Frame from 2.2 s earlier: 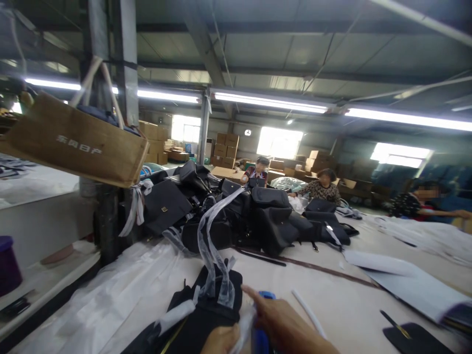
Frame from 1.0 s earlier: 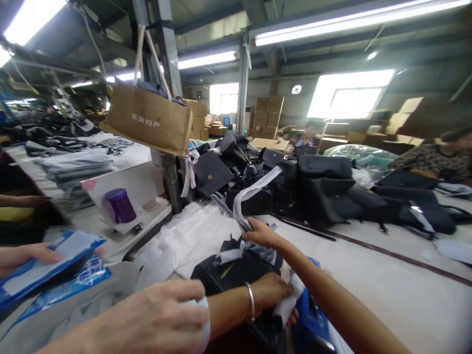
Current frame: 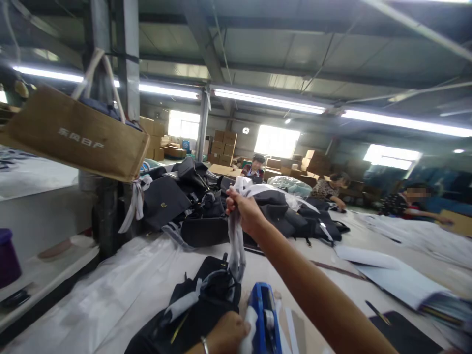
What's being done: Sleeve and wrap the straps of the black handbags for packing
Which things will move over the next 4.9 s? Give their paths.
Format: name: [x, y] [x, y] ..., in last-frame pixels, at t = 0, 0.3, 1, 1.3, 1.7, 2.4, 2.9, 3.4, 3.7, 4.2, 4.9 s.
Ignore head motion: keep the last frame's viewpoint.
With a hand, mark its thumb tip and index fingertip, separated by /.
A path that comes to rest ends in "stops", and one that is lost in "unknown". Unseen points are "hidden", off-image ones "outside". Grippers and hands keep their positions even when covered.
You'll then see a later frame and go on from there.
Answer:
black handbag with plastic-sleeved straps: [198, 313] [209, 310] [215, 278] [212, 283] [211, 289] [210, 288] [210, 299] [212, 298] [211, 289] [214, 292] [214, 294]
left hand: [258, 322]/[248, 340] [225, 270]/[222, 259] [207, 223]/[208, 227] [212, 223]/[211, 226] [217, 239]/[216, 246] [218, 255]/[219, 263] [215, 274]/[216, 281] [207, 288]/[212, 285] [219, 245]/[219, 247] [228, 236]/[229, 244] [232, 255]/[231, 261]
right hand: [230, 184]/[232, 192] [229, 185]/[230, 194] [238, 225]/[244, 227] [205, 266]/[204, 267] [208, 271]/[209, 275] [208, 267]/[211, 273] [210, 281]/[211, 282] [227, 264]/[229, 267] [227, 264]/[229, 267] [217, 279]/[220, 282] [221, 272]/[226, 274]

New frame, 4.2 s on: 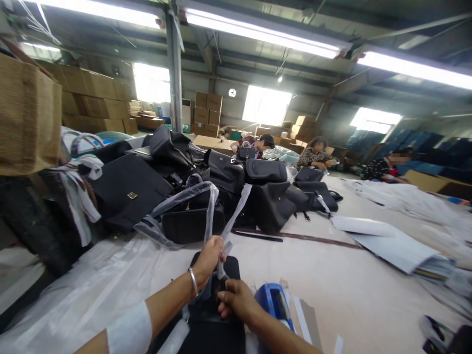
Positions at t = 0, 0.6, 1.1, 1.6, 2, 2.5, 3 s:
black handbag with plastic-sleeved straps: [212, 320] [212, 316] [212, 322] [211, 323] [212, 323] [211, 309] [206, 304]
left hand: [225, 238]/[226, 246] [231, 261]/[229, 263] [229, 273]/[227, 278] [220, 285]/[218, 292] [218, 303]/[216, 308] [200, 250]/[199, 249] [210, 247]/[214, 253]
right hand: [214, 294]/[218, 295] [218, 285]/[225, 281] [224, 290]/[226, 284] [222, 302]/[226, 289] [224, 295]/[226, 286] [231, 243]/[229, 246] [215, 264]/[216, 265]

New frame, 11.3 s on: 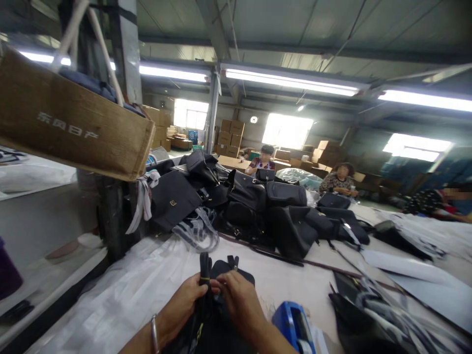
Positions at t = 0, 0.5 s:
black handbag with bare straps: [220, 315] [226, 308]
left hand: [212, 290]/[216, 280] [228, 304]/[234, 287]

